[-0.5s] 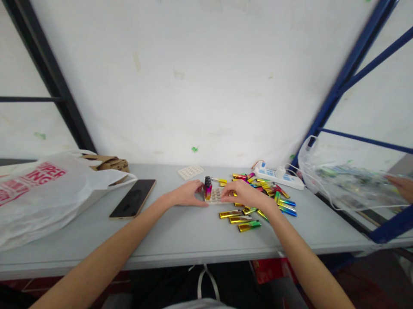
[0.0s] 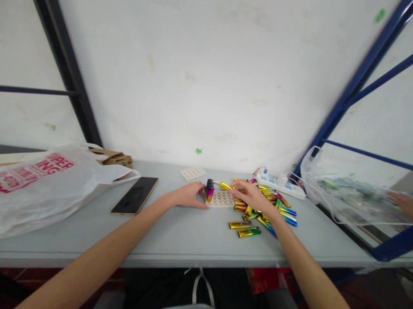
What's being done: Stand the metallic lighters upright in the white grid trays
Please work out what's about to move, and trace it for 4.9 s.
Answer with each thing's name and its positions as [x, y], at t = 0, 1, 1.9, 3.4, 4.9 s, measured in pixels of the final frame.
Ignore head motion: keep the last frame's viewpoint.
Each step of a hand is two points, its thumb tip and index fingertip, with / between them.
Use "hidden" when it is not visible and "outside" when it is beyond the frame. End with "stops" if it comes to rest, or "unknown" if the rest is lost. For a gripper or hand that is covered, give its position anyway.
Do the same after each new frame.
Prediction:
metallic gold-based lighter: [235, 191] [225, 186] [222, 183] [207, 197] [207, 197]
right hand: [231, 192]/[229, 191] [221, 180]/[225, 191] [216, 181]/[219, 188] [228, 185]/[230, 188] [224, 179]/[227, 191]

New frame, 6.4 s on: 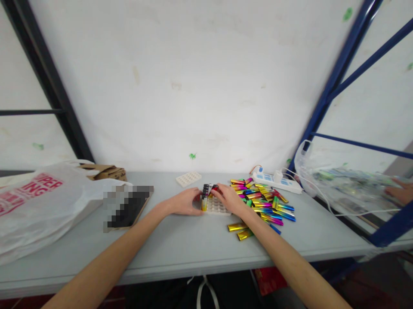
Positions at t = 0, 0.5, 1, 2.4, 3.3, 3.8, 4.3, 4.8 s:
red and gold lighter: hidden hidden [220, 186] [222, 186] [216, 193] [211, 194] stops
red and gold lighter: hidden hidden hidden hidden hidden hidden [225, 191] [228, 180]
right hand: [212, 191]/[214, 194] [217, 188]/[216, 188] [215, 187]/[216, 186] [221, 175]/[225, 190] [212, 186]/[215, 188] [210, 192]/[219, 197] [225, 192]/[225, 191] [225, 180]/[226, 180]

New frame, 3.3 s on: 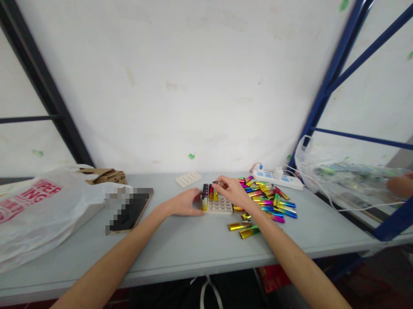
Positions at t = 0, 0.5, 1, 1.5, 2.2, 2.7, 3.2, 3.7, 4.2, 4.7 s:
red and gold lighter: hidden hidden [225, 190] [228, 179] [227, 180] [225, 184] [225, 184] [223, 182] [213, 195] [212, 195]
right hand: [212, 185]/[215, 187] [211, 192]/[220, 196] [226, 191]/[225, 190] [225, 179]/[226, 179] [225, 169]/[225, 184] [223, 179]/[226, 189] [223, 177]/[226, 188] [223, 173]/[216, 178] [209, 192]/[212, 190] [209, 193]/[211, 191]

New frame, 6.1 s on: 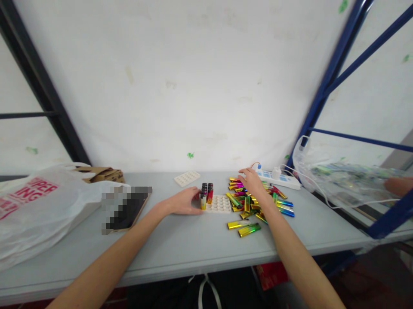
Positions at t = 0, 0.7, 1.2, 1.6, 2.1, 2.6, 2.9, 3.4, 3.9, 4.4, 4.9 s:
red and gold lighter: [243, 177] [235, 171] [231, 178] [227, 179] [225, 183] [224, 182] [219, 186] [211, 197] stops
right hand: [240, 175]/[238, 173] [236, 170]/[234, 174] [231, 169]/[228, 178] [220, 175]/[225, 185] [217, 179]/[223, 189] [216, 179]/[221, 187] [214, 181]/[215, 186] [208, 196]/[209, 192] stops

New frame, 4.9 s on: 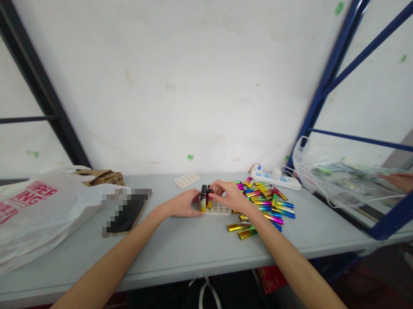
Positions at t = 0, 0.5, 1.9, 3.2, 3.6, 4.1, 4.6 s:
magenta and gold lighter: hidden hidden [238, 171] [224, 187] [222, 186] [214, 198] [210, 202]
right hand: [210, 196]/[210, 192] [239, 166]/[237, 166] [235, 166]/[236, 163] [222, 181]/[226, 193] [220, 176]/[216, 189] [210, 192]/[212, 193] [207, 199]/[210, 197]

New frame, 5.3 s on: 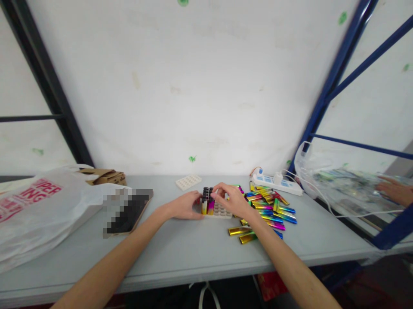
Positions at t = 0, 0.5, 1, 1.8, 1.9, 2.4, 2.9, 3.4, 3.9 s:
green and gold lighter: hidden [232, 186] [234, 178] [231, 182] [231, 184] [230, 184] [227, 186] [216, 195] [214, 196]
right hand: [214, 193]/[214, 193] [237, 187]/[233, 185] [232, 176]/[232, 175] unknown

